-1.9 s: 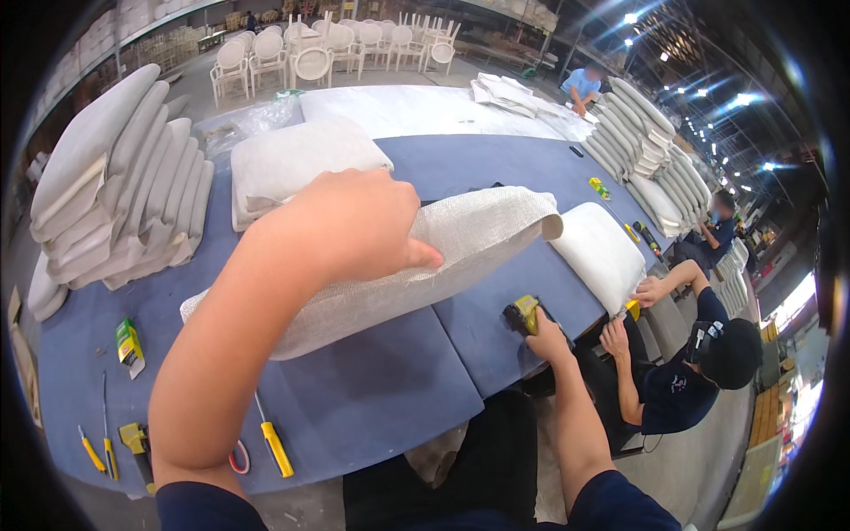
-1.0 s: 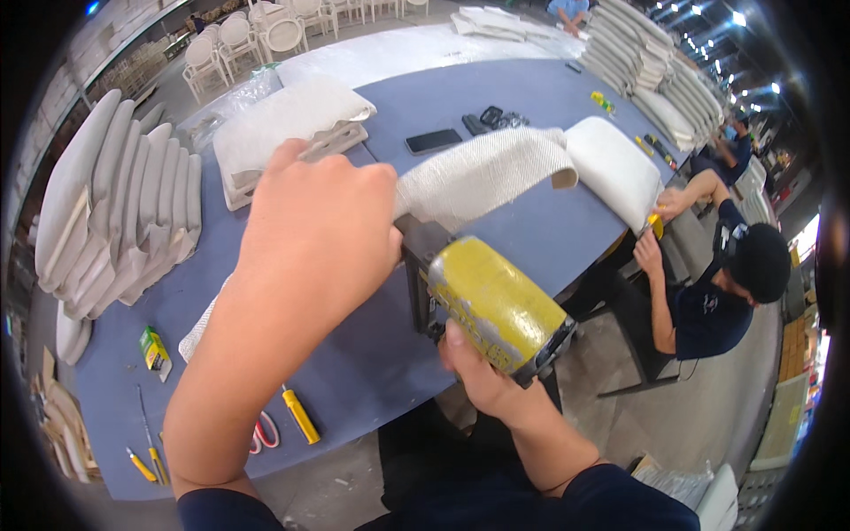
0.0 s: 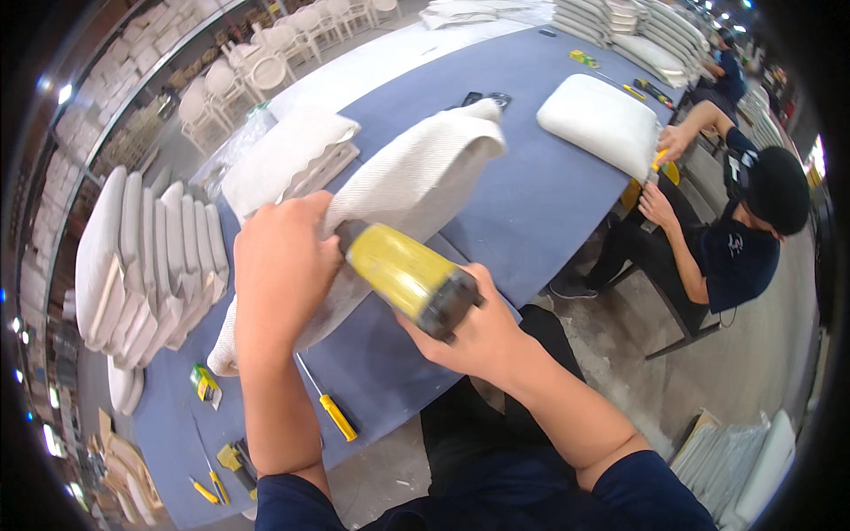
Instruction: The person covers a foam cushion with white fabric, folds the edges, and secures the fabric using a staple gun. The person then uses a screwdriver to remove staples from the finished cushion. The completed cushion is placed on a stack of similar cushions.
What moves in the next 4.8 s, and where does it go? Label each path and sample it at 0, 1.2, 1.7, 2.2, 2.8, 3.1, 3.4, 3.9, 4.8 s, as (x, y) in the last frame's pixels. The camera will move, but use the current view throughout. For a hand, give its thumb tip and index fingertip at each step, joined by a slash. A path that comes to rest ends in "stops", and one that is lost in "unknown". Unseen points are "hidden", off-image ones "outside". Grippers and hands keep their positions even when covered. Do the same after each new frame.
white fabric-covered seat cushion: (379, 206) (333, 172) (344, 170) (340, 218) (363, 211) (391, 215) (393, 222) (370, 240) (369, 211)
yellow pneumatic staple gun: (405, 276) (549, 204) (550, 204) (550, 204) (558, 207) stops
left hand: (329, 238)/(324, 217) (323, 180)/(288, 169) (338, 197)/(301, 181) (346, 198)/(310, 183) (371, 226)/(330, 208) (393, 247)/(348, 221) (399, 254)/(353, 228) (390, 260)/(348, 230) (358, 227)/(318, 187)
right hand: (401, 316)/(397, 278) (555, 225)/(546, 194) (558, 228)/(548, 196) (552, 224)/(544, 192) (535, 248)/(533, 224) (557, 182)/(549, 165) (408, 152)/(437, 175) (411, 200)/(412, 204) (481, 296)/(477, 283)

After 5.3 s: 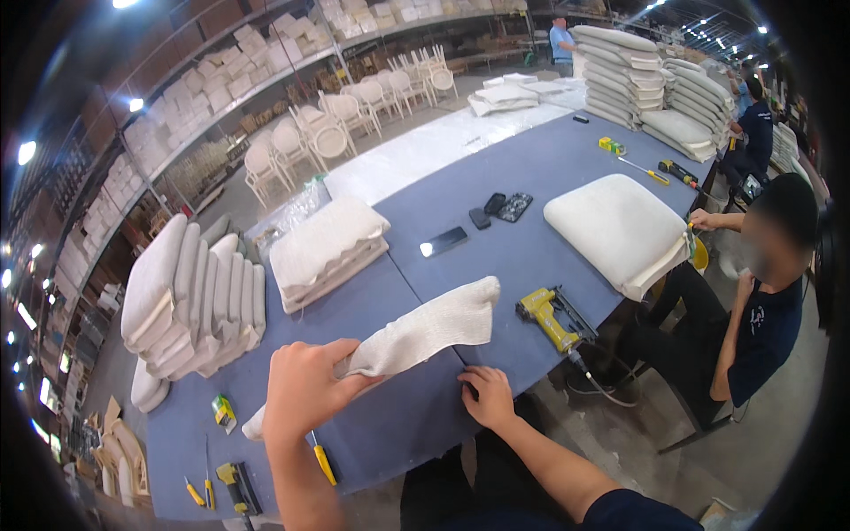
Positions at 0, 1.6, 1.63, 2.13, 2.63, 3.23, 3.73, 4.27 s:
white fabric-covered seat cushion: (385, 352) (386, 340) (385, 339) (395, 334) (379, 316) (378, 304) (384, 317) (378, 325)
left hand: (375, 378)/(356, 355) (385, 315)/(401, 298) (384, 316)/(402, 298) (395, 286)/(399, 292) (374, 277)/(392, 285) (384, 238)/(388, 269) (394, 279)/(404, 276) (389, 291)/(404, 275)
right hand: (466, 391)/(462, 380) (408, 326)/(404, 367) (409, 326)/(404, 363) (415, 349)/(415, 322) (396, 325)/(397, 299) (395, 314)/(387, 308) (387, 324)/(394, 295) (390, 321)/(396, 288)

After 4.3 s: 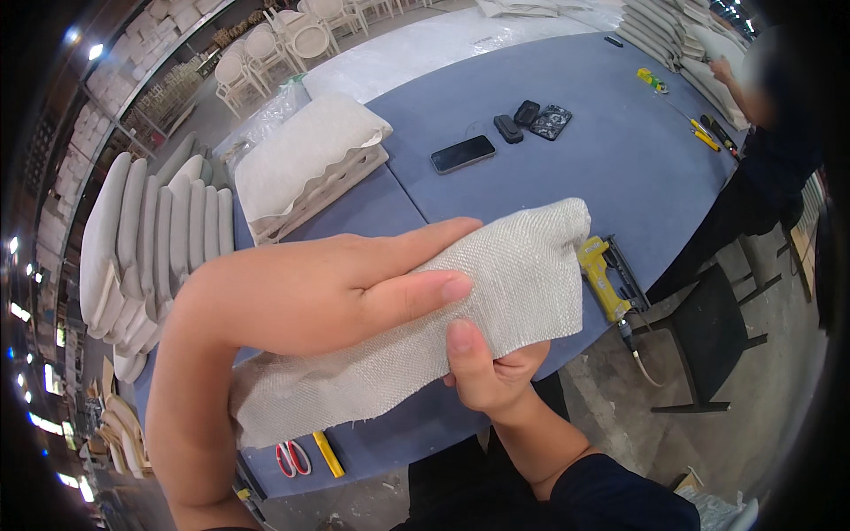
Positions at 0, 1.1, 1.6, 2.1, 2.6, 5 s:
white fabric-covered seat cushion: (418, 339) (428, 323) (387, 300) (381, 312) (387, 310) hidden
yellow pneumatic staple gun: (608, 277) (607, 269) (584, 268) (537, 317) (513, 326) (594, 268)
left hand: (448, 285)/(453, 229) (471, 280)/(435, 243) (470, 255)/(427, 200) (432, 241)/(406, 208) (401, 246)/(412, 197) unknown
right hand: (440, 329)/(450, 266) (583, 292)/(589, 265) (578, 280)/(576, 275) (483, 350)/(491, 338) (459, 360)/(480, 314) (561, 282)/(574, 248)

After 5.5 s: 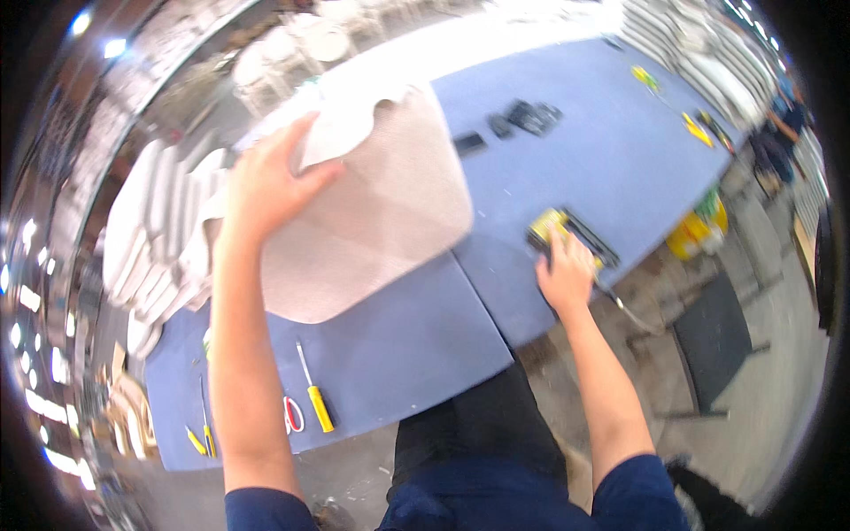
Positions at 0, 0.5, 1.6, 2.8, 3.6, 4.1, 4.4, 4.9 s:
white fabric-covered seat cushion: (359, 206) (330, 229) (392, 346) (405, 355) (358, 324) (397, 341) (396, 339) (394, 334)
yellow pneumatic staple gun: (566, 239) (560, 243) hidden (556, 275) stops
left hand: (324, 171)/(299, 123) (233, 284)/(191, 252) (363, 426)/(338, 428) (354, 420)/(326, 416) (283, 428)/(285, 360) (380, 412)/(392, 304) (369, 386)/(383, 307) (355, 405)/(383, 301)
right hand: (545, 258)/(555, 226) (545, 260)/(552, 224) (347, 465)/(362, 446) (423, 424)/(425, 374) (373, 378)/(369, 314) (415, 398)/(412, 332) (402, 410)/(409, 343) (394, 396)/(400, 320)

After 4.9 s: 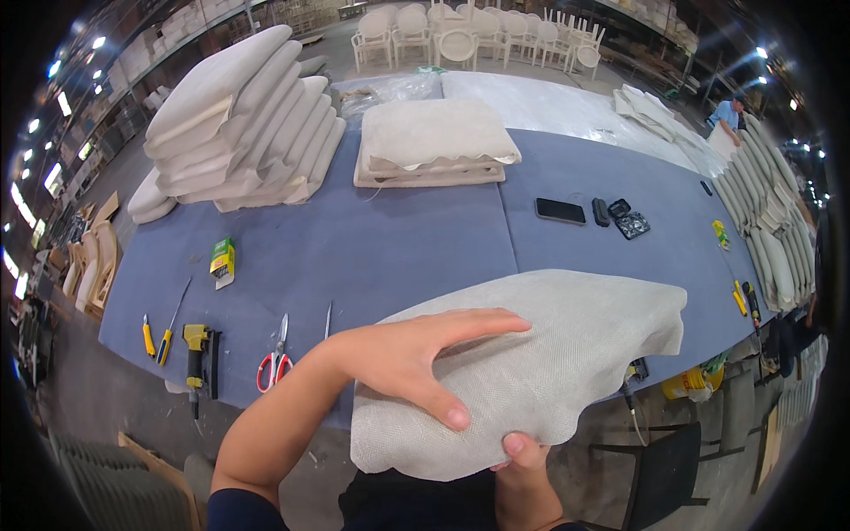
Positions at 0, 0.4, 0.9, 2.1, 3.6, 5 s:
white fabric-covered seat cushion: (525, 365) (538, 362) (541, 365) (517, 353) (449, 256) (425, 281)
yellow pneumatic staple gun: (635, 370) (635, 370) (635, 370) (635, 370) (618, 336) (486, 333)
left hand: (467, 425)/(520, 327) (504, 404)/(539, 314) (520, 416)/(557, 313) (467, 394)/(514, 300) (432, 212)/(383, 193) (412, 250)/(411, 214)
right hand: (511, 427)/(505, 349) (486, 437)/(494, 357) (480, 445)/(492, 360) (472, 403)/(487, 333) (617, 357)/(628, 331) (452, 329)/(459, 308)

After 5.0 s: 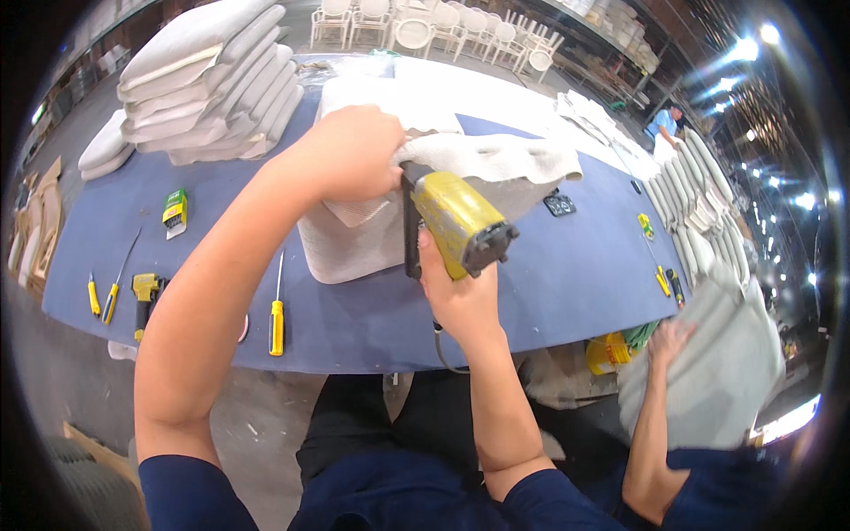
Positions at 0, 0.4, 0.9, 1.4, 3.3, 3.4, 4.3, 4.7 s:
white fabric-covered seat cushion: (392, 206) (407, 187) (399, 183) (422, 261) (272, 154) (268, 142) (376, 274) (376, 274)
yellow pneumatic staple gun: (454, 223) (481, 261) (521, 297) (533, 313) stops
left hand: (386, 177)/(385, 152) (387, 159)/(358, 137) (316, 178)/(288, 152) (312, 156)/(313, 105) (255, 274)/(278, 280) (252, 260)/(273, 266) (368, 299)/(365, 267) (369, 300)/(365, 269)
right hand: (418, 237)/(421, 225) (455, 265)/(455, 272) (516, 319)/(530, 294) (470, 376)/(494, 311) outside/(502, 420) (369, 530)/(485, 419) (492, 324)/(505, 307) (484, 329)/(499, 313)

